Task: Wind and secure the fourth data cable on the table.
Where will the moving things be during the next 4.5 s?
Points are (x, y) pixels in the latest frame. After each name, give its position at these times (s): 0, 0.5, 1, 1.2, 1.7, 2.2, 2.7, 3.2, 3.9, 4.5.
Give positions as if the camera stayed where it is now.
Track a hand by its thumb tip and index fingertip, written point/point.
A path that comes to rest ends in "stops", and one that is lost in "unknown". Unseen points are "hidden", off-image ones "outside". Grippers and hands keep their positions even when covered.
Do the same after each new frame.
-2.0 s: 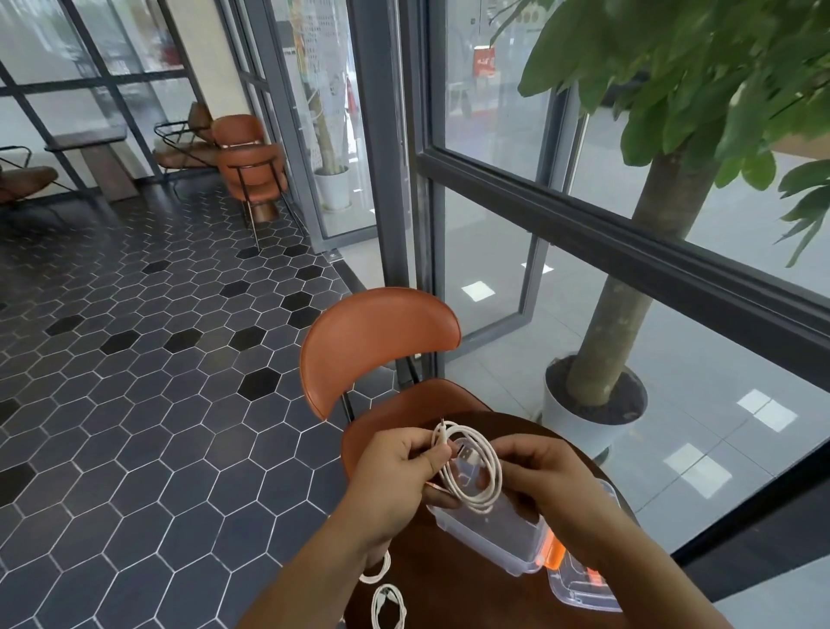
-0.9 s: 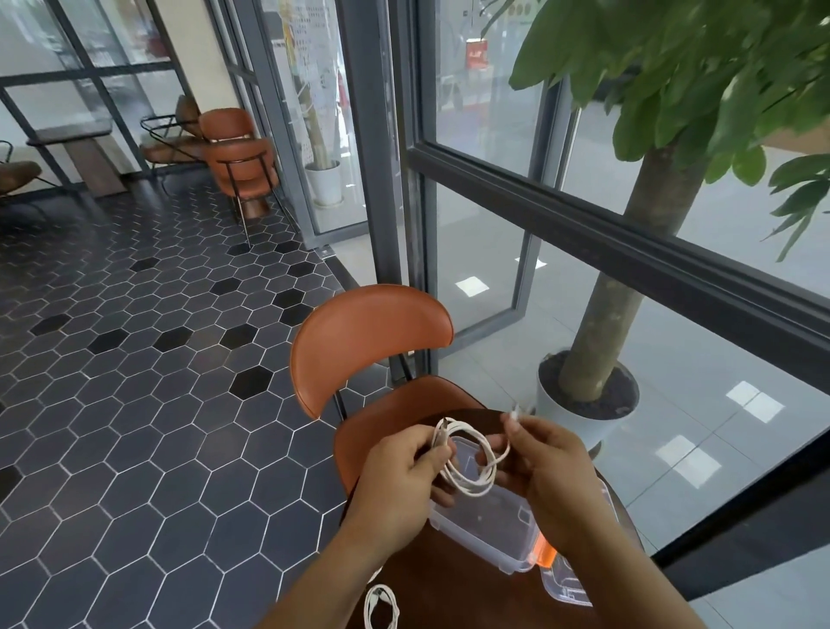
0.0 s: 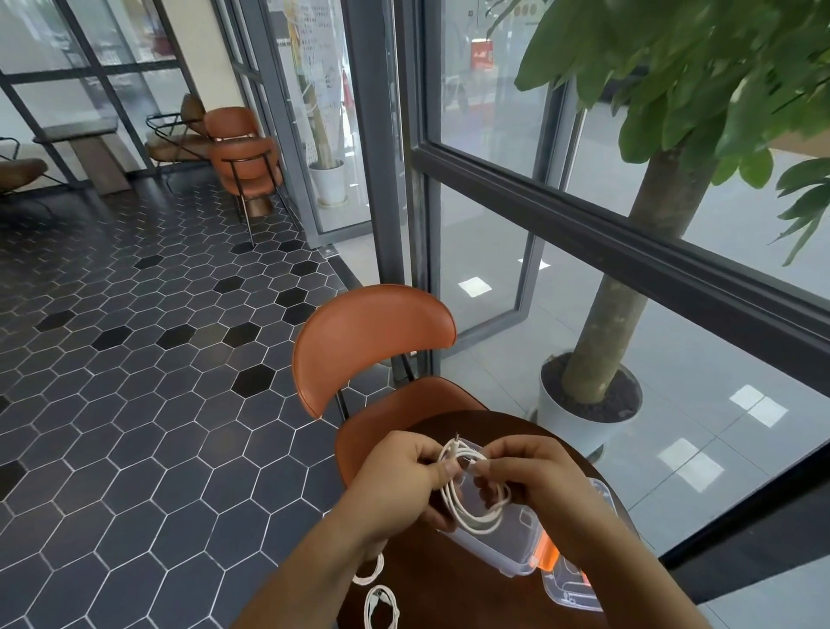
coiled white data cable: (472, 488) (470, 484) (458, 482) (458, 482) (449, 482) (448, 499) (442, 493) (446, 497) (448, 494) (448, 482)
left hand: (453, 460)/(463, 478) (452, 459)/(448, 481) (445, 473)/(459, 489) (448, 472)/(463, 480) (433, 480)/(435, 452) (437, 474)/(444, 475) (438, 488)/(427, 478) (427, 475)/(430, 494) (443, 473)/(445, 486) (437, 460)/(445, 471)
right hand: (473, 468)/(471, 476) (474, 470)/(465, 470) (469, 458)/(475, 439) (461, 466)/(469, 444) (470, 471)/(469, 448) (459, 486)/(454, 466) (453, 485)/(446, 470) (463, 481)/(455, 468) (468, 483)/(456, 462) (461, 466)/(462, 450)

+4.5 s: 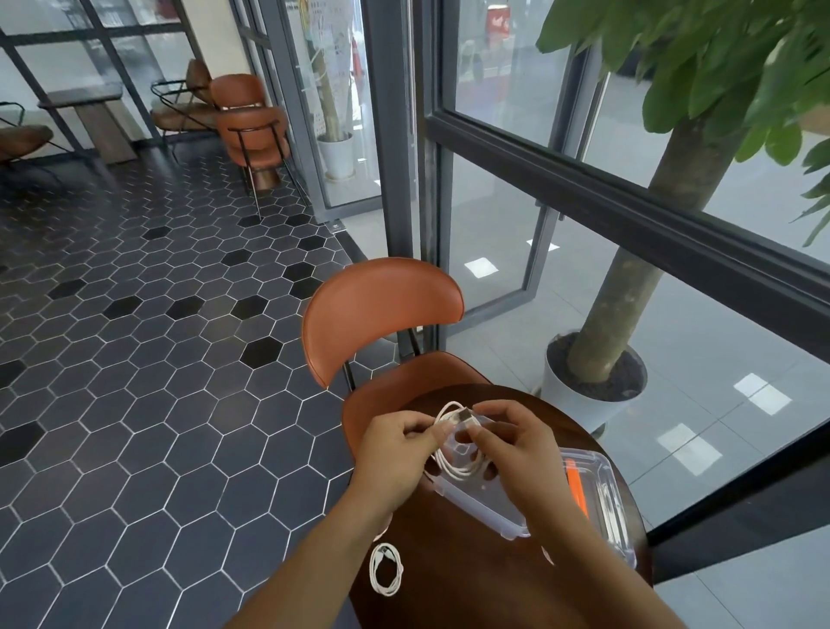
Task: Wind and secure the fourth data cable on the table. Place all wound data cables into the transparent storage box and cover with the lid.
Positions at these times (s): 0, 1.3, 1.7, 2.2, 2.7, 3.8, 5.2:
coiled white data cable: (458, 441) (433, 506) (428, 514) (426, 519) (438, 503) (516, 486) (493, 505)
coiled white data cable: (385, 569) (385, 569) (385, 569) (387, 573) (389, 547) (473, 459) (476, 485)
left hand: (448, 420)/(455, 431) (369, 554)/(372, 541) (377, 566)/(363, 566) (375, 577)/(372, 575) (379, 554)/(379, 546) (456, 443)/(460, 442) (472, 469)/(470, 465)
right hand: (470, 426)/(472, 412) (439, 495)/(434, 493) (433, 501)/(427, 497) (434, 504)/(428, 500) (447, 489)/(443, 485) (529, 452)/(524, 459) (511, 480)/(506, 483)

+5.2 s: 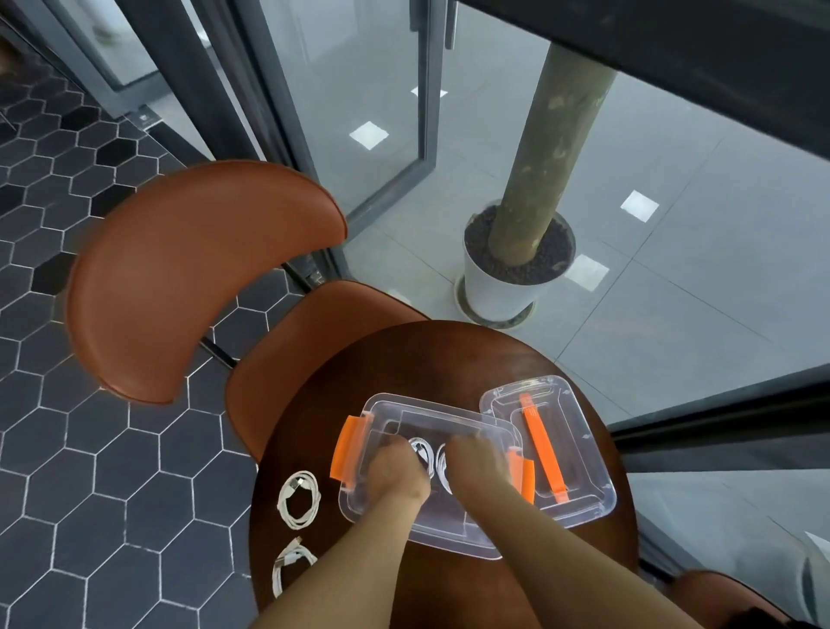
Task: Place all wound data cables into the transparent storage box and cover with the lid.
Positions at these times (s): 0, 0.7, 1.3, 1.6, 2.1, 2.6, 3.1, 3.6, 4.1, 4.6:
coiled white data cable: (294, 568) (294, 568) (294, 568) (294, 568) (298, 572) (304, 571) (251, 596) (224, 562) (384, 489) (417, 473)
coiled white data cable: (298, 499) (298, 499) (298, 499) (298, 499) (296, 500) (307, 497) (267, 509) (282, 473) (457, 475) (446, 477)
left hand: (410, 462)/(407, 453) (435, 480)/(428, 445) (289, 592)/(278, 554) (240, 622)/(235, 597) (274, 583)/(258, 577) (264, 575)/(267, 568) (219, 598)/(212, 603) (174, 583)/(173, 577) (355, 477)/(348, 465) (387, 448)/(396, 439)
right hand: (463, 461)/(457, 462) (468, 477)/(458, 453) (355, 540)/(343, 521) (267, 577)/(271, 562) (290, 512)/(321, 499) (315, 498)/(326, 496) (273, 514)/(275, 516) (298, 480)/(299, 489) (464, 473)/(479, 475) (474, 464)/(462, 463)

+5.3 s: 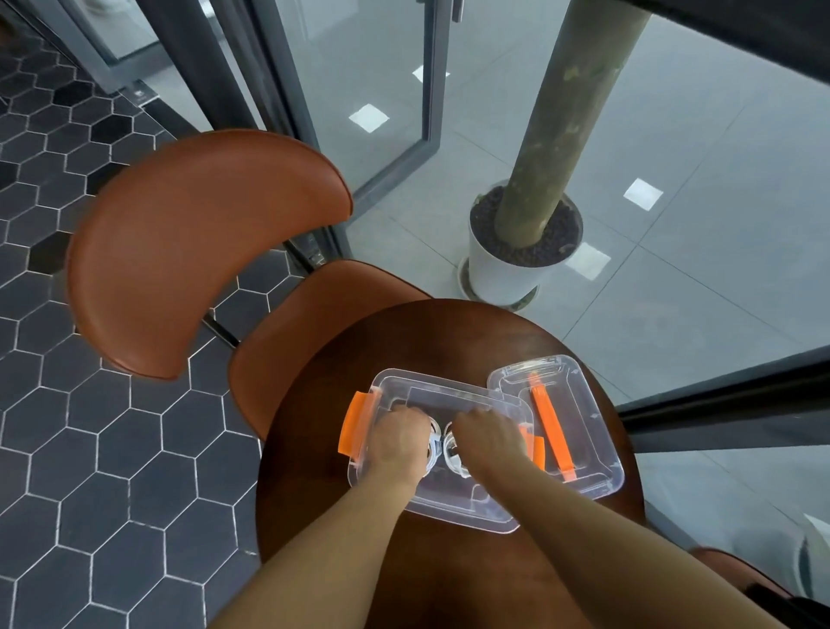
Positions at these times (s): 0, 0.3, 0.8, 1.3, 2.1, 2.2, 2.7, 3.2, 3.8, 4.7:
coiled white data cable: (429, 445) (428, 443) hidden hidden (412, 451) stops
clear lid with orange handle: (555, 428) (555, 428) (555, 428) (553, 429) (547, 421) (553, 409) (568, 360) (474, 376) (442, 428) (438, 433)
left hand: (407, 433)/(411, 423) (412, 432)/(416, 416) (489, 412)/(489, 383) (549, 378)/(539, 366) (529, 357)/(514, 367) (528, 342)/(520, 354) (511, 307)/(512, 297) (381, 361)/(390, 359) (360, 426)/(357, 446) (370, 423)/(363, 426)
right hand: (476, 432)/(470, 430) (477, 438)/(464, 433) (544, 435)/(534, 422) (610, 508)/(614, 514) (597, 464)/(600, 476) (609, 460)/(624, 464) (654, 419)/(681, 412) (580, 412)/(594, 404) (525, 461)/(534, 444) (514, 456)/(537, 437)

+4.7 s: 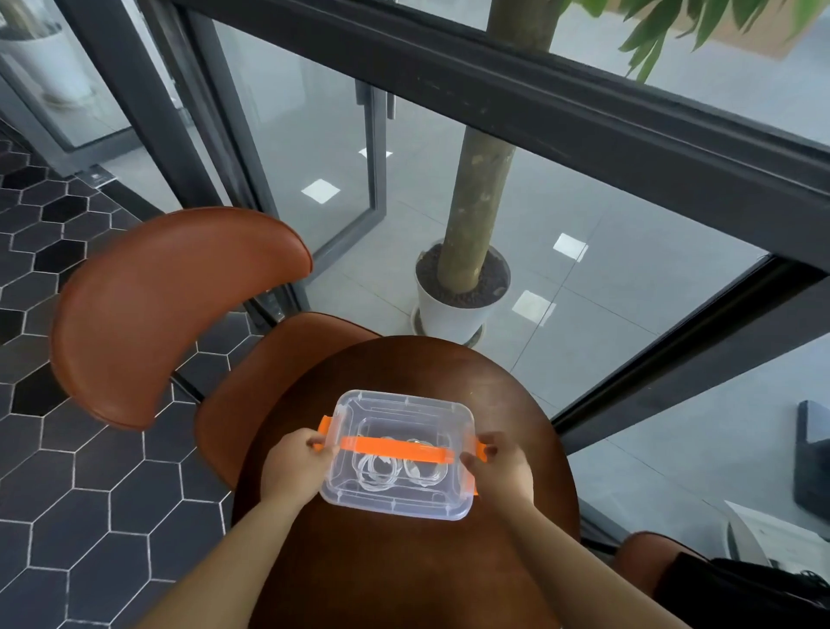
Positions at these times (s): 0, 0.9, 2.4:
left hand: (337, 439)/(331, 444) (335, 439)/(337, 456) (355, 474)/(309, 431)
right hand: (460, 453)/(478, 438) (461, 454)/(468, 465) (440, 452)/(451, 434)

